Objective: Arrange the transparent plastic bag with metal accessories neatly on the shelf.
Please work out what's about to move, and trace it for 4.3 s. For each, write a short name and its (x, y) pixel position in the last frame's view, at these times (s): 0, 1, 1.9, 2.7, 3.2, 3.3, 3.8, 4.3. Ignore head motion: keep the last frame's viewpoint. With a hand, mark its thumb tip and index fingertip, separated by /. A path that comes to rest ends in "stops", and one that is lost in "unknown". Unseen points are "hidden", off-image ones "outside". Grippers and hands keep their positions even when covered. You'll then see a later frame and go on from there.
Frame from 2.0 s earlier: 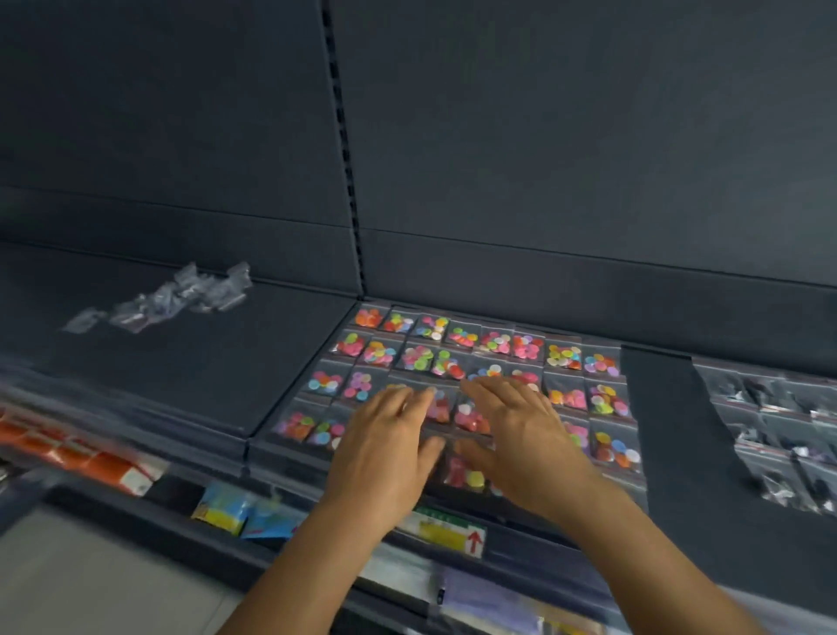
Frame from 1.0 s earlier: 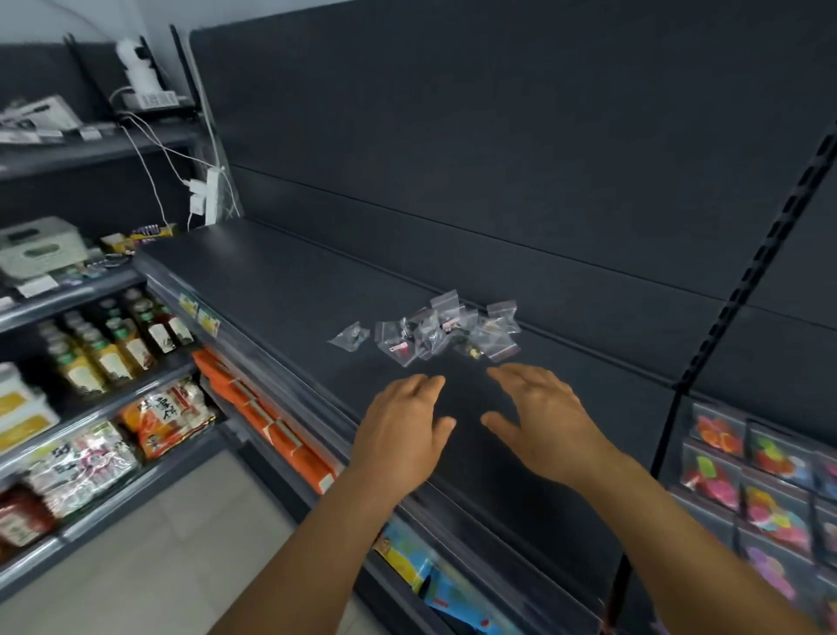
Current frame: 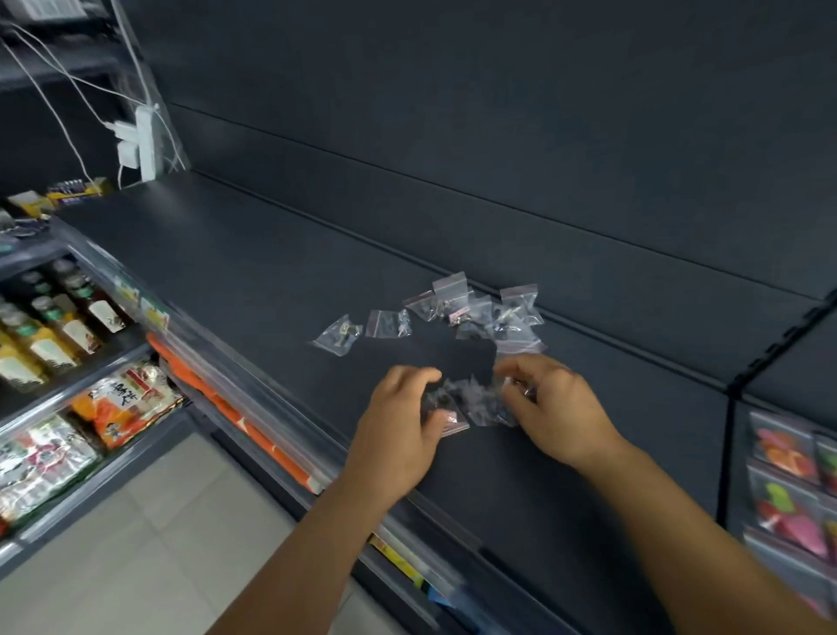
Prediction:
clear zip bag with pink metal parts: (449, 416) (474, 428) outside hidden hidden hidden hidden hidden
clear zip bag with metal parts: (488, 403) (514, 426) hidden hidden hidden hidden hidden hidden
left hand: (448, 404)/(442, 367) (482, 396)/(480, 395) outside unknown
right hand: (504, 385)/(492, 372) (536, 400)/(540, 378) outside unknown

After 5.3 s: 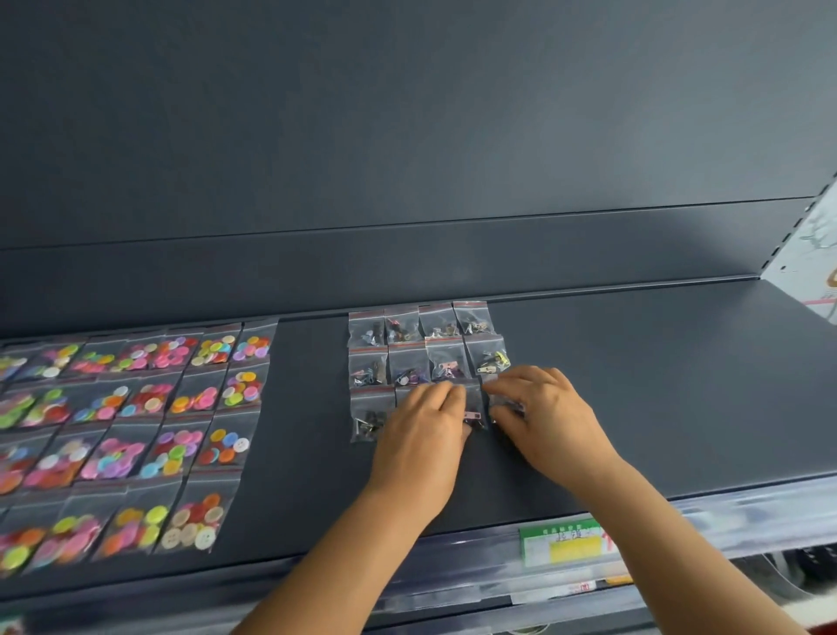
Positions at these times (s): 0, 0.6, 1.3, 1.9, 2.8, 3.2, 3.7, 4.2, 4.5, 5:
clear zip bag with pink metal parts: (471, 408) (452, 408) (472, 410) stops
clear zip bag with metal parts: (504, 403) (479, 403) (509, 401) stops
clear zip bag with metal parts: outside outside outside outside outside outside outside outside outside (198, 502)
clear zip bag with gold metal parts: outside outside outside outside outside outside outside outside outside (212, 490)
left hand: (464, 416)/(461, 378) (422, 418)/(437, 387) (133, 477)/(114, 412) outside outside outside outside outside outside (197, 489)/(197, 497)
right hand: (498, 403)/(482, 384) (469, 411)/(453, 412) (139, 478)/(144, 400) outside outside outside outside outside outside (228, 467)/(197, 496)

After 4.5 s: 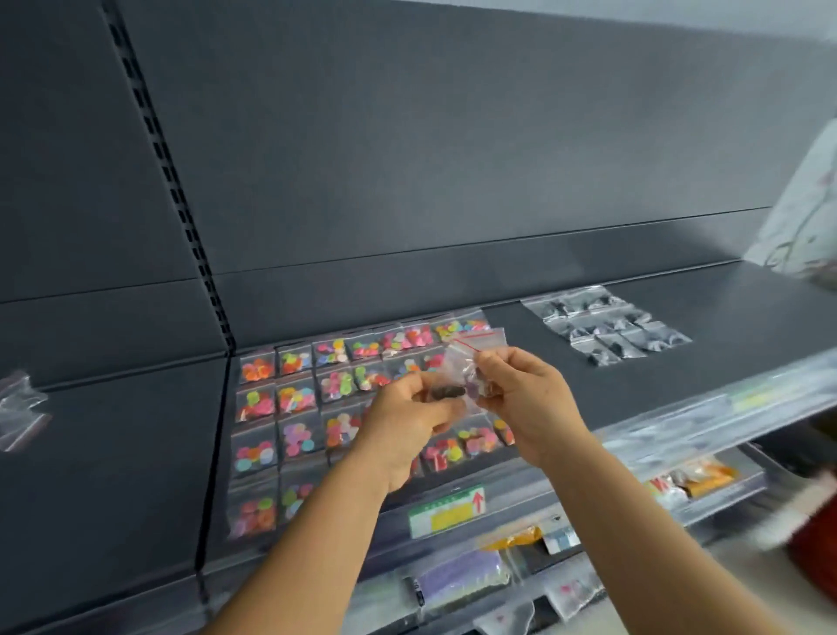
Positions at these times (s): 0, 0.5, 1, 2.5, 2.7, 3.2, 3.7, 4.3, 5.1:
clear zip bag with metal parts: (452, 377) (622, 364) (639, 324) (624, 294) (627, 292) (623, 292) stops
clear zip bag with gold metal parts: (483, 359) (645, 348) (662, 305) (643, 294) stops
left hand: (467, 405)/(463, 385) (620, 360)/(627, 362) (642, 310)/(648, 315) (629, 284)/(613, 271) (637, 288)/(629, 284) (639, 289)/(630, 294) (636, 290)/(627, 292) (620, 302)/(594, 284) (446, 466)/(397, 428)
right hand: (474, 354)/(479, 372) (643, 341)/(646, 352) (668, 300)/(655, 310) (660, 284)/(652, 280) (660, 290)/(646, 285) (651, 290)/(641, 293) (649, 287)/(639, 287) (629, 301)/(612, 280) (453, 453)/(421, 405)

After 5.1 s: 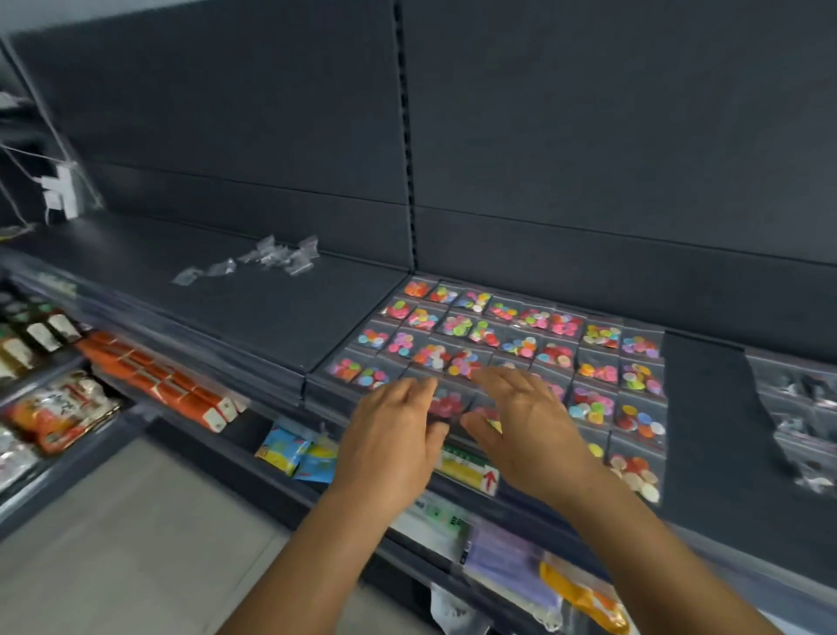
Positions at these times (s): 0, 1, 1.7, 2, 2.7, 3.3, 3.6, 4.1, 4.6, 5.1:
clear zip bag with metal parts: (188, 276) (188, 276) (189, 275) (198, 277) (260, 268) (392, 327) (478, 372) (679, 434) outside outside
clear zip bag with metal parts: (221, 268) (221, 268) (212, 267) (225, 272) (285, 265) (414, 340) (517, 401) (731, 497) outside outside
left hand: (447, 412)/(432, 360) (244, 295)/(234, 263) (181, 268)/(170, 258) (193, 274)/(190, 273) (257, 264)/(266, 250) (385, 345)/(387, 334) (475, 408)/(471, 400) (690, 467)/(691, 466) outside outside
right hand: (459, 406)/(467, 358) (264, 285)/(277, 259) (208, 259)/(214, 247) (224, 271)/(226, 262) (286, 258)/(279, 260) (395, 338)/(403, 340) (494, 392)/(496, 395) (694, 488)/(707, 466) outside outside

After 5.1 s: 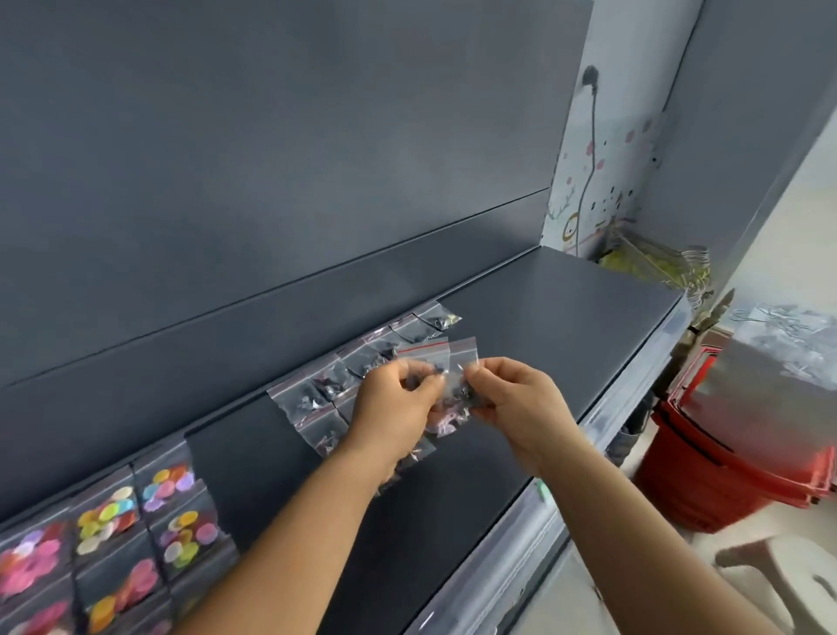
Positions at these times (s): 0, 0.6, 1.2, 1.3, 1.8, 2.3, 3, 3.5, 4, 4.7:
clear zip bag with metal parts: (425, 367) (454, 338) (451, 348) stops
clear zip bag with metal parts: (460, 369) (479, 330) (475, 336) (473, 336) (467, 337) (466, 336) (474, 337) stops
left hand: (440, 375)/(441, 372) (461, 332)/(441, 316) (461, 351)/(457, 348) (464, 348)/(456, 348) (459, 346)/(456, 349) (462, 349)/(451, 343) (363, 412)/(316, 375) outside unknown
right hand: (463, 367)/(460, 378) (493, 320)/(489, 319) (487, 346)/(478, 347) (483, 343)/(471, 344) (474, 340)/(463, 340) (471, 338)/(460, 336) (376, 402)/(353, 358) outside unknown

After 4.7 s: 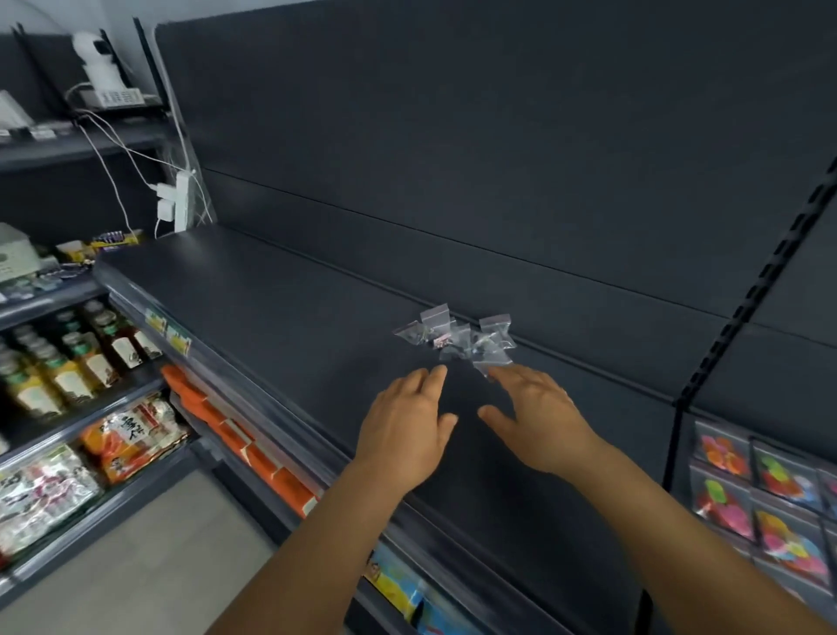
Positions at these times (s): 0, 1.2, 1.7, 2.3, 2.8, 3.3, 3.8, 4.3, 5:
clear zip bag with metal parts: (413, 333) (408, 348) (405, 332) (594, 405) outside hidden hidden hidden hidden
clear zip bag with metal parts: (437, 321) (422, 338) (418, 318) (630, 426) outside hidden hidden hidden hidden
left hand: (455, 406)/(441, 352) (420, 357)/(407, 339) (430, 355)/(414, 336) (612, 426)/(618, 421) outside unknown
right hand: (477, 404)/(486, 360) (432, 356)/(450, 355) (448, 351)/(438, 342) (649, 457)/(634, 437) outside unknown

